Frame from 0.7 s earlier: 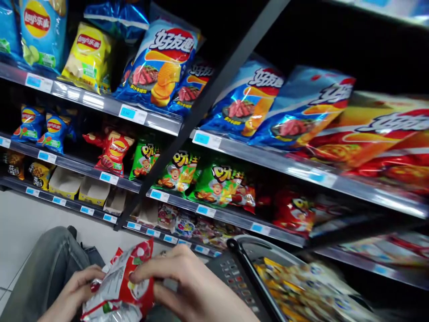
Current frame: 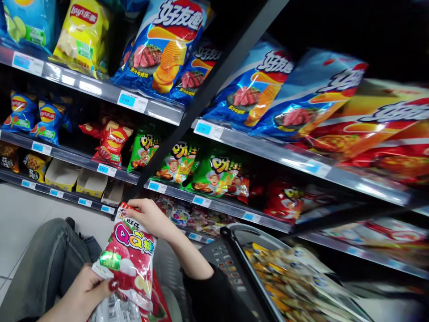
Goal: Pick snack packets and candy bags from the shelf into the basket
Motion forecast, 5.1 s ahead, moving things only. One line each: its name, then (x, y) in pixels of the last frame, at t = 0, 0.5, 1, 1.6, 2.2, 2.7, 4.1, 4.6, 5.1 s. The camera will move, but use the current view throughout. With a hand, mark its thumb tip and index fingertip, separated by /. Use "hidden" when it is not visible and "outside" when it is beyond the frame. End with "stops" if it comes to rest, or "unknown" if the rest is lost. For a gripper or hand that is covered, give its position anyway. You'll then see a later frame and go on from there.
red and white lychee QQ candy bag: (129, 255) (132, 253) (131, 246) (123, 246) (122, 254) (133, 257) hidden hidden hidden
red and white lychee QQ candy bag: (119, 310) (124, 298) (108, 290) (128, 296) (149, 289) hidden hidden hidden hidden
left hand: (118, 280)/(131, 288) (116, 269)/(125, 276) (98, 267)/(116, 260) (122, 281)/(127, 284) (122, 289)/(129, 288) (116, 300)/(128, 285) unknown
right hand: (125, 209)/(130, 219) (138, 216)/(134, 226) (161, 231)/(153, 246) (141, 212)/(139, 208) (130, 214)/(128, 213) (156, 224)/(144, 241) (275, 275)/(281, 274) unknown

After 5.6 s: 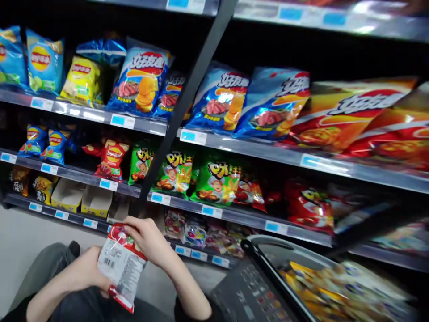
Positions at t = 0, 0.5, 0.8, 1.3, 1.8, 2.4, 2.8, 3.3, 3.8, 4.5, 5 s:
red and white lychee QQ candy bag: (122, 267) (145, 257) (147, 274) (144, 295) (154, 282) (145, 271) (142, 270) (142, 270) (148, 269) (162, 284) (150, 271)
left hand: (114, 295)/(120, 276) (137, 282)/(138, 265) (141, 307)/(142, 286) (126, 281)/(156, 307) (144, 304)/(146, 282) (140, 297)/(140, 273) (141, 296)/(139, 272) (142, 297)/(139, 273) (138, 302)/(147, 277) (149, 306)/(150, 284) (150, 303)/(150, 301)
right hand: (126, 227)/(121, 232) (154, 228)/(153, 231) (154, 235)/(153, 238) (165, 259)/(160, 265) (183, 252)/(176, 248) (155, 242)/(155, 237) (151, 239)/(151, 236) (151, 240)/(151, 237) (159, 245)/(160, 241) (182, 262)/(180, 263) (174, 235)/(158, 233)

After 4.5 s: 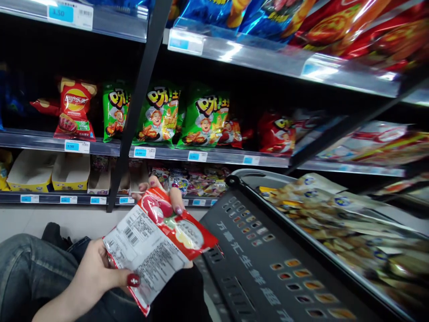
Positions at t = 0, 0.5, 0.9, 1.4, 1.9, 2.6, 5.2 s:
red and white lychee QQ candy bag: (156, 246) (139, 235) (129, 224) (133, 226) (133, 227) (127, 228) hidden
left hand: (142, 279)/(141, 249) (143, 274)/(143, 269) (137, 257)/(136, 255) (137, 258)/(135, 251) (139, 265)/(138, 259) (136, 267)/(135, 268) (124, 236)/(124, 238)
right hand: (180, 213)/(175, 214) (164, 183)/(143, 188) (139, 189)/(142, 192) (152, 196)/(154, 197) (150, 193)/(153, 194) (138, 193)/(142, 194) unknown

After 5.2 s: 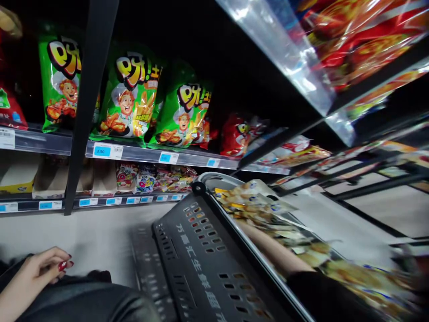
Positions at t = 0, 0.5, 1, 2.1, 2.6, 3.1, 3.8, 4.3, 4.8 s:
red and white lychee QQ candy bag: hidden hidden hidden (36, 292) (37, 303) (36, 303) hidden (36, 295) (41, 271)
left hand: (67, 263)/(69, 262) (69, 272)/(73, 273) (64, 269)/(72, 266) outside outside outside outside outside/(42, 281) (30, 311)/(37, 267)

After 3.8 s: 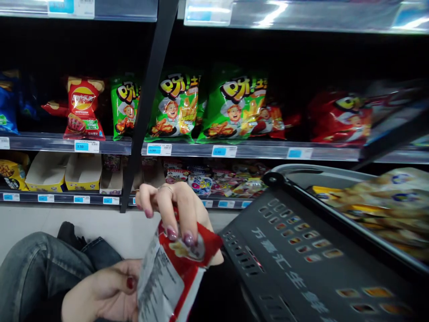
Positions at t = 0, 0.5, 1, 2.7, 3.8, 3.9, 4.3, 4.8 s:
red and white lychee QQ candy bag: (171, 273) (140, 224) (134, 221) (118, 261) (114, 227) (116, 230) (113, 217) (108, 213)
red and white lychee QQ candy bag: hidden hidden hidden hidden (177, 178) (177, 178) (174, 175) (164, 202)
left hand: (133, 286)/(152, 270) (135, 250)/(133, 232) (132, 241)/(127, 224) unknown
right hand: (187, 231)/(183, 235) (165, 173)/(141, 175) (143, 189)/(139, 192) (156, 227)/(130, 198) (186, 180)/(183, 178) (185, 179)/(185, 174) (178, 179)/(173, 175) (169, 182)/(170, 184)

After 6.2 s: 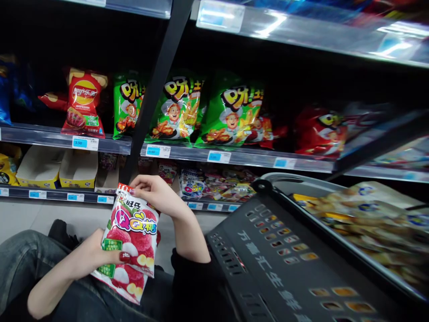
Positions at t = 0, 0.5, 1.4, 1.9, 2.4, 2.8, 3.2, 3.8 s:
red and white lychee QQ candy bag: (122, 270) (123, 270) (122, 263) (124, 266) (125, 273) (125, 275) (123, 272) (110, 228)
red and white lychee QQ candy bag: (133, 230) (133, 230) (137, 225) (138, 226) (137, 229) (138, 228) (155, 283) (134, 224)
left hand: (127, 253)/(134, 237) (128, 253)/(134, 237) (128, 250)/(133, 237) (127, 250)/(130, 240) (128, 255)/(133, 240) (125, 254)/(130, 238) (122, 272)/(140, 268) (126, 235)/(124, 222)
right hand: (132, 194)/(130, 194) (132, 194)/(130, 193) (137, 196)/(134, 198) (137, 195)/(135, 198) (137, 192)/(135, 194) (136, 193)/(135, 195) (167, 244)/(168, 261) (144, 195)/(137, 189)

